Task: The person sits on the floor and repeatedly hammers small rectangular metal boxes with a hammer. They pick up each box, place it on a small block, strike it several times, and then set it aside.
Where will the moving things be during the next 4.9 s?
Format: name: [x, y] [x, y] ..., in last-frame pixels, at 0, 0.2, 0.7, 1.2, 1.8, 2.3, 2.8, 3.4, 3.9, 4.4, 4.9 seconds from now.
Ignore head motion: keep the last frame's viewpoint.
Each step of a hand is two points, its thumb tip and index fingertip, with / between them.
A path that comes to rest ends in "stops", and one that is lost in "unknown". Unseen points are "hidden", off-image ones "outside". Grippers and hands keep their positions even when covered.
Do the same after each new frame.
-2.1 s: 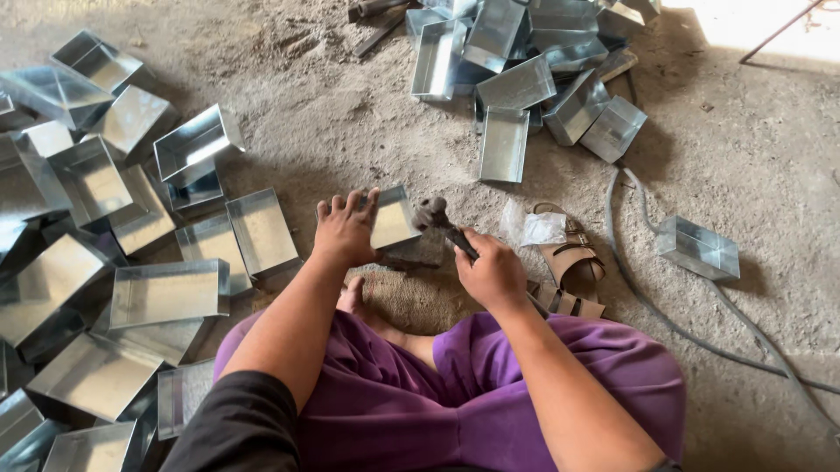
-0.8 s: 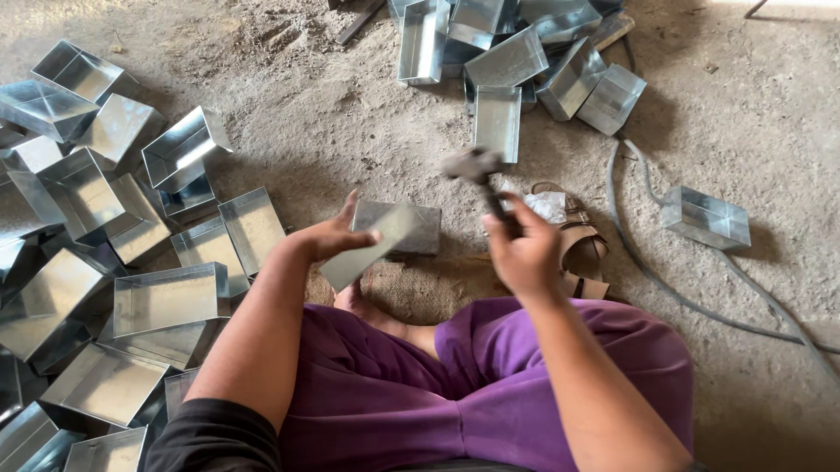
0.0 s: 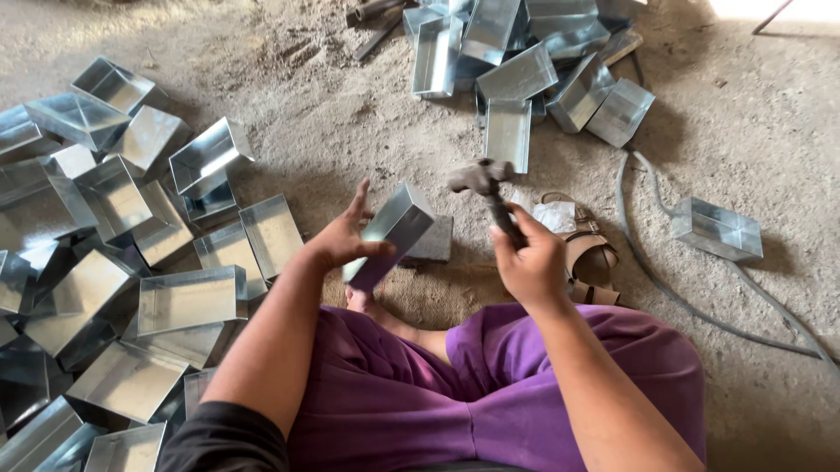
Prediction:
ball-peen hammer: [499, 210] [569, 193] [471, 237] [483, 231] [535, 229] [504, 222] [495, 225] [475, 222] [713, 236] [459, 160] [418, 195]
small rectangular metal box: [388, 236] [403, 207] [410, 203] [409, 201] [375, 243] [389, 233] [396, 237] [388, 235] [425, 221] [426, 221] [423, 228]
left hand: [393, 252]/[359, 182] [413, 252]/[374, 175] [416, 245]/[376, 175] [409, 248]/[378, 174] [375, 231]/[340, 202] [394, 258]/[372, 189] [374, 217]/[382, 211] [364, 222]/[366, 217] [399, 213]/[399, 194] [398, 214]/[396, 201] [399, 217]/[398, 202]
right hand: [494, 227]/[500, 207] [564, 228]/[571, 215] [481, 248]/[488, 231] [482, 245]/[487, 230] [499, 242]/[500, 240] [492, 231]/[493, 227] [490, 241]/[500, 221] [475, 239]/[481, 217] [750, 223]/[730, 217] [459, 191]/[461, 173] [432, 208]/[435, 195]

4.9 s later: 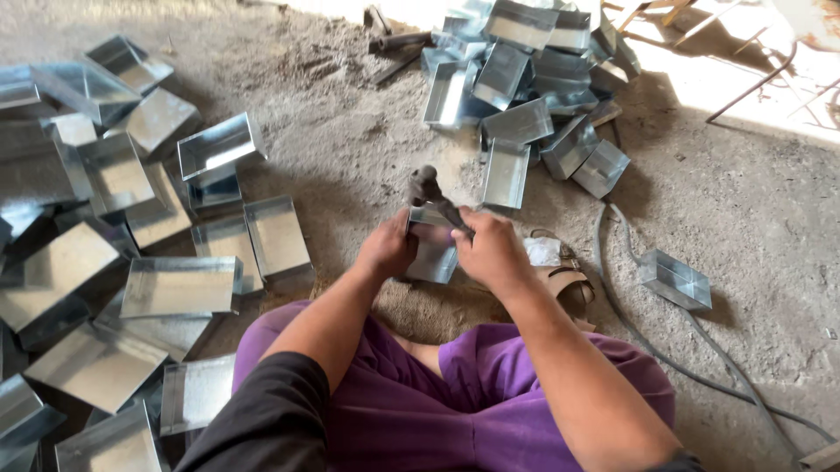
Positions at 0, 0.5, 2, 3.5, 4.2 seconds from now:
ball-peen hammer: [448, 210] [541, 184] [456, 270] [476, 242] [571, 224]
small rectangular metal box: [432, 244] [438, 243] [393, 244] [382, 238] [386, 241]
left hand: [411, 230]/[412, 217] [411, 232]/[413, 220] [402, 242]/[388, 205] [391, 232]/[397, 224] [395, 235]/[401, 229]
right hand: [460, 223]/[463, 212] [528, 211]/[535, 190] [465, 278]/[465, 265] [477, 253]/[482, 241] [556, 240]/[550, 242]

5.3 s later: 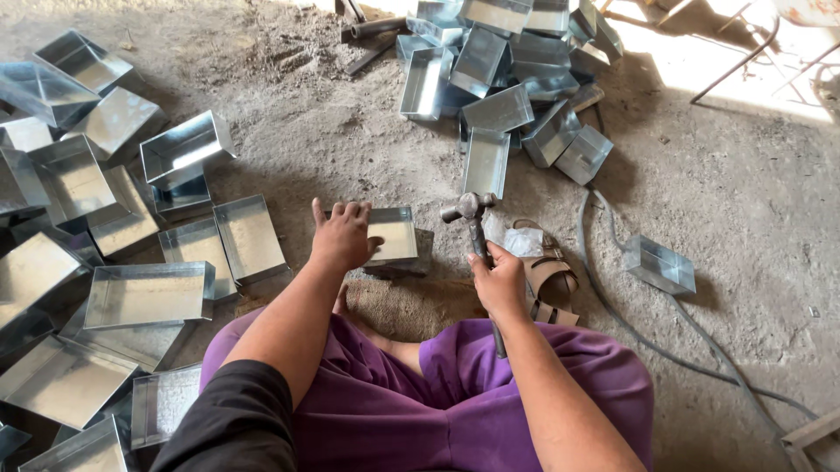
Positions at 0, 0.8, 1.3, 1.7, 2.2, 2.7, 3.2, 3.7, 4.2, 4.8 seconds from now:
ball-peen hammer: [479, 244] [449, 241] [465, 231] [458, 230] [486, 223] [495, 232] [454, 235] [485, 223] [432, 250] [545, 203]
small rectangular metal box: [378, 236] [383, 249] [383, 254] [382, 251] [368, 261] [348, 249] [356, 249] [362, 238] [365, 240] [386, 217]
left hand: [383, 237]/[366, 201] [371, 283]/[381, 215] [369, 288]/[382, 217] [369, 287]/[383, 217] [377, 262]/[350, 206] [355, 243]/[322, 215] [362, 246]/[333, 215] [355, 275]/[364, 205] [362, 279]/[368, 205] [403, 257]/[366, 188]
right hand: [468, 254]/[469, 250] [452, 253]/[455, 236] [459, 244]/[465, 235] [456, 244]/[462, 235] [483, 237]/[492, 220] [477, 251]/[477, 251] [460, 252]/[459, 246] [476, 238]/[481, 223] [439, 263]/[442, 249] [537, 233]/[545, 221]

